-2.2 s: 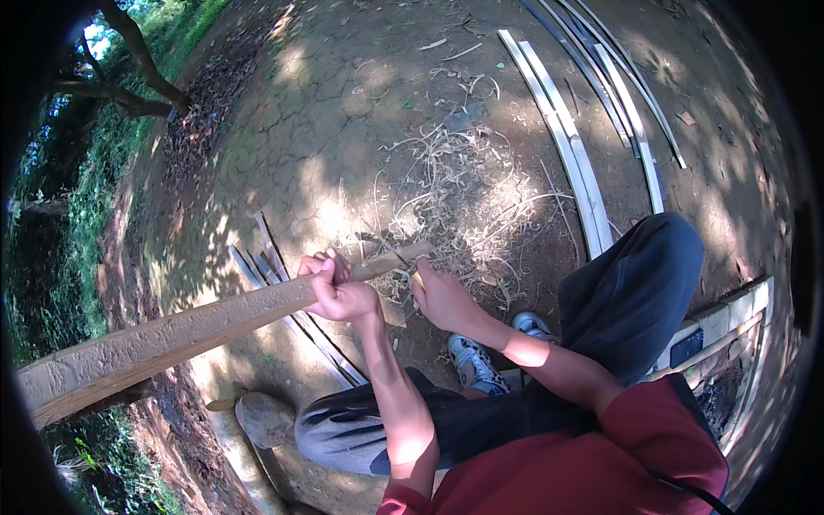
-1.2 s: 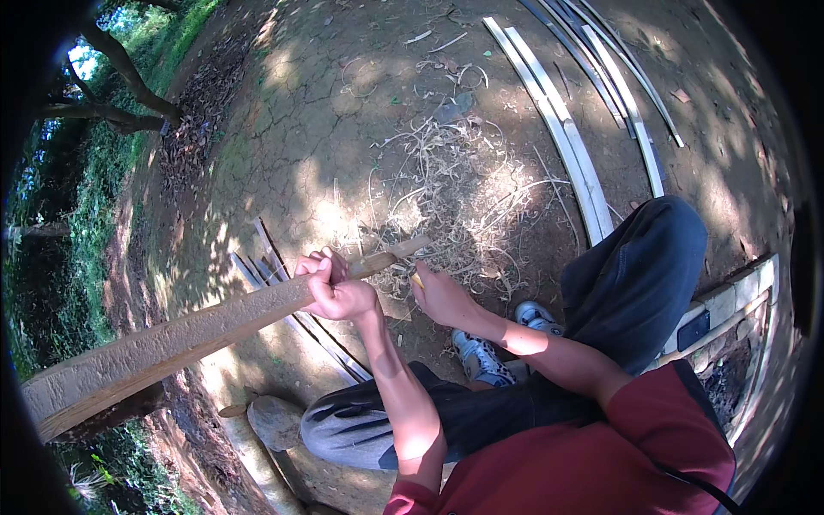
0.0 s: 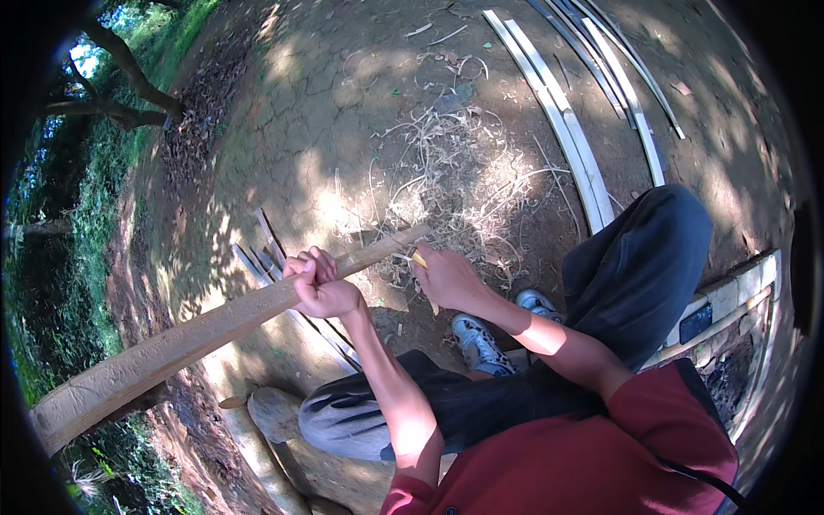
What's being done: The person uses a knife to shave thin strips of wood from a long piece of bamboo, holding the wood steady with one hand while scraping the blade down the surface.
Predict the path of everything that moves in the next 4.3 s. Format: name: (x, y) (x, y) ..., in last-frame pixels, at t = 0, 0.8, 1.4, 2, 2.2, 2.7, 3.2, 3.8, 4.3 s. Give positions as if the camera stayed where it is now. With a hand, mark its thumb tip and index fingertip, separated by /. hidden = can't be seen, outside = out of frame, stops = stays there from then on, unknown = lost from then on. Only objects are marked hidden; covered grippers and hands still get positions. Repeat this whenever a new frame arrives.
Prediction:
long bamboo stave: (234, 318) (226, 298) (229, 293) (229, 298) (226, 292) (233, 306) (235, 321) stops
yellow-handled knife: (409, 255) (427, 249) (411, 245) (416, 246) (409, 250) (405, 251) (401, 262) (404, 250) (412, 248)
left hand: (303, 265)/(309, 280) (312, 247)/(315, 267) (317, 244)/(317, 258) (313, 245)/(315, 262) (305, 245)/(307, 261) (308, 251)/(311, 269) (309, 263)/(313, 280) (322, 260)/(323, 277) (329, 258)/(329, 276)
right hand: (418, 266)/(425, 252) (438, 264)/(444, 259) (418, 259)/(424, 247) (423, 264)/(430, 255) (417, 264)/(427, 253) (412, 263)/(418, 249) (410, 274)/(418, 261) (414, 268)/(421, 258) (419, 270)/(427, 262)

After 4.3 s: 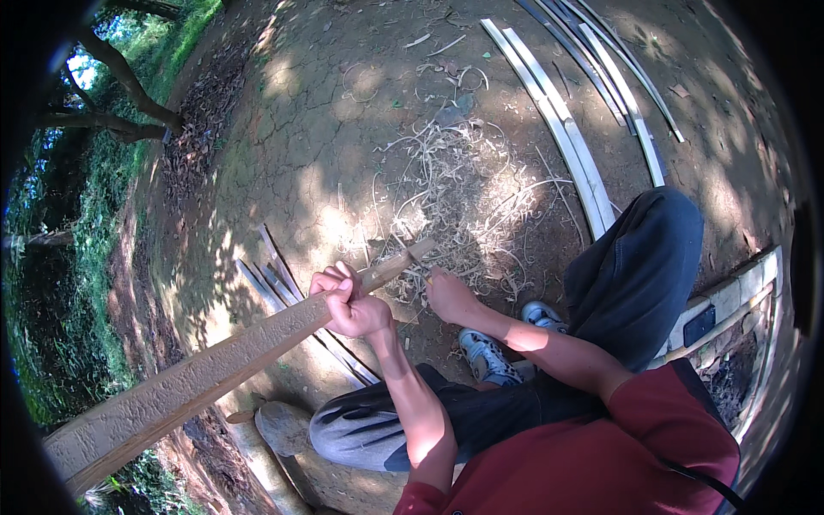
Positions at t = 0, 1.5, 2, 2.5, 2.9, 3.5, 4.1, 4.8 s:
long bamboo stave: (251, 350) (254, 363) (264, 377) (267, 378) (256, 370) (265, 371) (261, 365) (278, 361)
yellow-handled knife: (420, 264) (410, 272) (407, 279) (416, 271) (416, 272) (401, 283) (403, 283) (411, 280)
left hand: (341, 281)/(343, 299) (328, 300)/(326, 312) (337, 308)/(335, 323) (329, 314)/(331, 328) (316, 313)/(318, 324) (324, 315)/(325, 327) (314, 314)/(314, 331) (325, 314)/(324, 326)
right hand: (427, 286)/(435, 277) (420, 290)/(427, 283) (427, 297)/(426, 290) (428, 292)/(433, 285) (432, 289)/(434, 276) (428, 293)/(429, 279) (418, 303)/(420, 277) (423, 294)/(431, 286)

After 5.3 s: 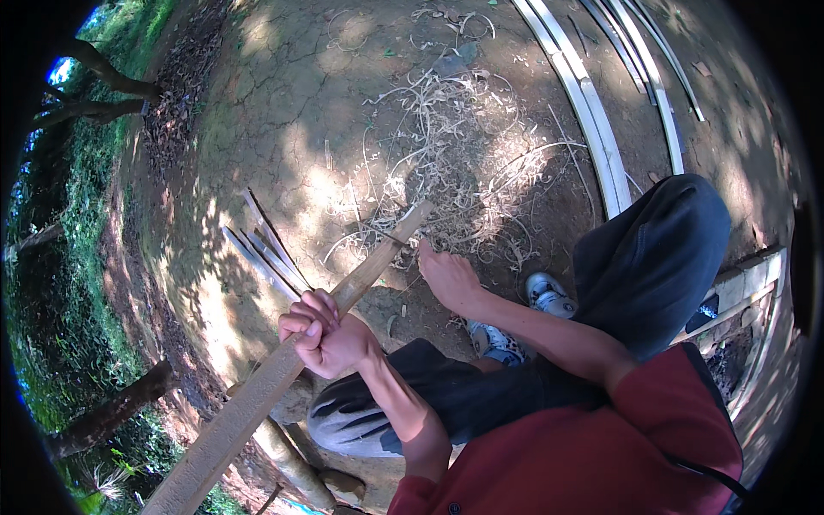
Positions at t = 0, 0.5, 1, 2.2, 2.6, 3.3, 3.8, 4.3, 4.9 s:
long bamboo stave: (268, 384) (264, 376) (266, 374) (239, 372) (233, 374) (219, 318) (235, 349) (249, 361) (252, 368)
yellow-handled knife: (409, 246) (398, 256) (426, 230) (406, 251) (393, 250) (411, 224) (408, 230) (415, 231) (396, 238)
left hand: (307, 327)/(310, 336) (310, 317)/(310, 334) (310, 322)/(310, 332) (275, 325)/(281, 339) (273, 311)/(278, 326) (293, 249)/(294, 264) (292, 281)/(293, 296) (294, 306)/(294, 316) (297, 306)/(295, 315)
right hand: (423, 271)/(429, 262) (416, 275)/(421, 259) (433, 253)/(437, 247) (423, 270)/(426, 259) (413, 275)/(415, 253) (420, 243)/(425, 221) (417, 244)/(427, 232) (425, 247)/(433, 238) (411, 250)/(418, 239)

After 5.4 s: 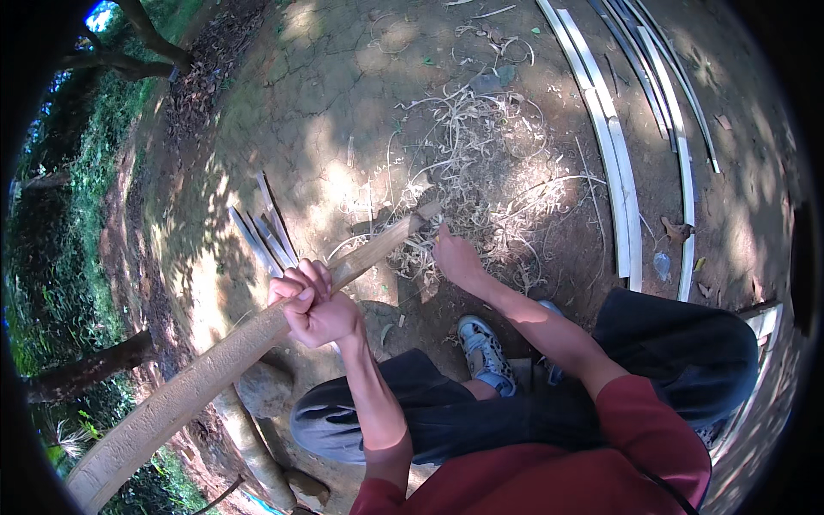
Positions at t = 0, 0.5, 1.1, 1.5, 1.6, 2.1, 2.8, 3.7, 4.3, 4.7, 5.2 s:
long bamboo stave: (242, 348) (244, 346) (233, 339) (227, 325) (224, 324) (238, 327) (228, 325) (236, 336) (232, 341) (232, 344) (236, 348)
yellow-handled knife: (431, 225) (434, 228) (410, 249) (415, 248) (412, 249) (410, 247) (406, 240) (416, 239) (406, 245) (424, 238) (401, 247)
left hand: (303, 292)/(301, 307) (297, 294)/(297, 309) (265, 296)/(271, 315) (257, 282)/(263, 299) (253, 283)/(260, 298) (276, 284)/(276, 300) (265, 285)/(266, 298) (281, 292)/(279, 308) (284, 288)/(282, 299) (284, 288)/(284, 302) (291, 295)/(289, 306)
right hand: (433, 246)/(441, 240) (435, 248)/(444, 239) (420, 266)/(425, 254) (429, 263)/(434, 251) (427, 266)/(433, 254) (421, 264)/(430, 254) (420, 262)/(426, 250) (431, 263)/(431, 248) (426, 261)/(428, 242) (438, 261)/(440, 243) (425, 263)/(428, 250)

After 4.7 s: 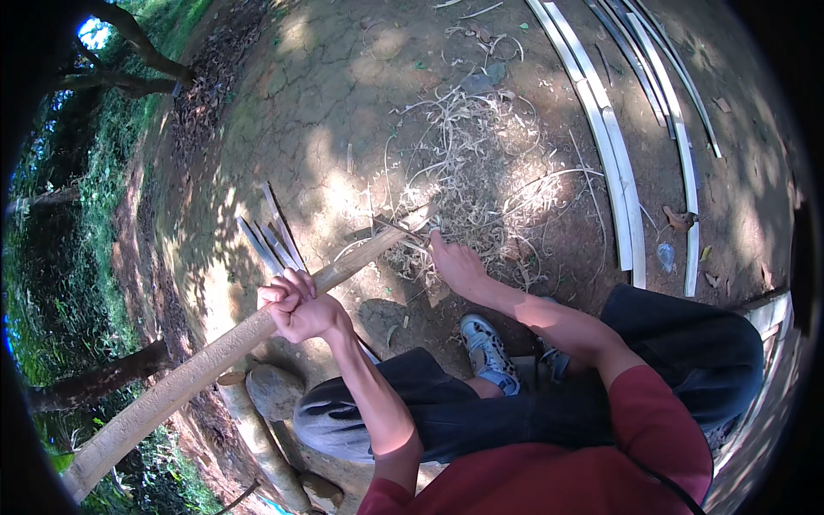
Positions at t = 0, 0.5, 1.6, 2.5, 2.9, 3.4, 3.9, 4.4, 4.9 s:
long bamboo stave: (233, 345) (237, 348) (237, 343) (243, 336) stops
yellow-handled knife: (420, 239) (397, 250) (431, 234) (418, 222) (418, 221) (434, 225) (439, 222) (438, 226) (450, 228)
left hand: (280, 292)/(280, 305) (287, 298)/(285, 308) (289, 294)/(285, 305) (306, 284)/(298, 296) stops
right hand: (435, 261)/(436, 244) (422, 264)/(424, 251) (440, 252)/(446, 242) (441, 240)/(441, 224) (442, 243)/(442, 233) (450, 246)/(449, 235) (449, 240)/(451, 230) (455, 245)/(455, 236) (459, 246)/(464, 236)

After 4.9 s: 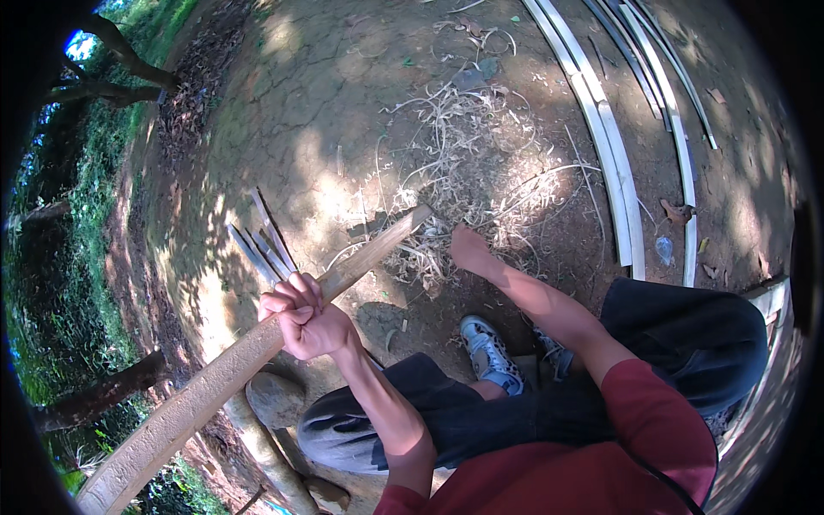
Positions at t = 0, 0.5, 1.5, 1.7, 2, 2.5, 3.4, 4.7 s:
long bamboo stave: (243, 359) (237, 353) (227, 368) (235, 368) (236, 370) (241, 367) (235, 360) (148, 111)
yellow-handled knife: (445, 228) (403, 248) (445, 228) (430, 234) (447, 230) (436, 217) (442, 217) hidden
left hand: (298, 304)/(291, 317) (284, 307)/(281, 320) (308, 295)/(303, 312) (300, 304)/(296, 319) (302, 305)/(296, 319) (311, 307)/(300, 316) (284, 307)/(284, 321) (182, 151)/(175, 157)
right hand: (456, 246)/(461, 235) (418, 266)/(423, 253) (455, 249)/(460, 242) (440, 254)/(447, 245) (460, 255)/(466, 241) (449, 242)/(452, 233) (448, 233)/(455, 230) (185, 3)/outside

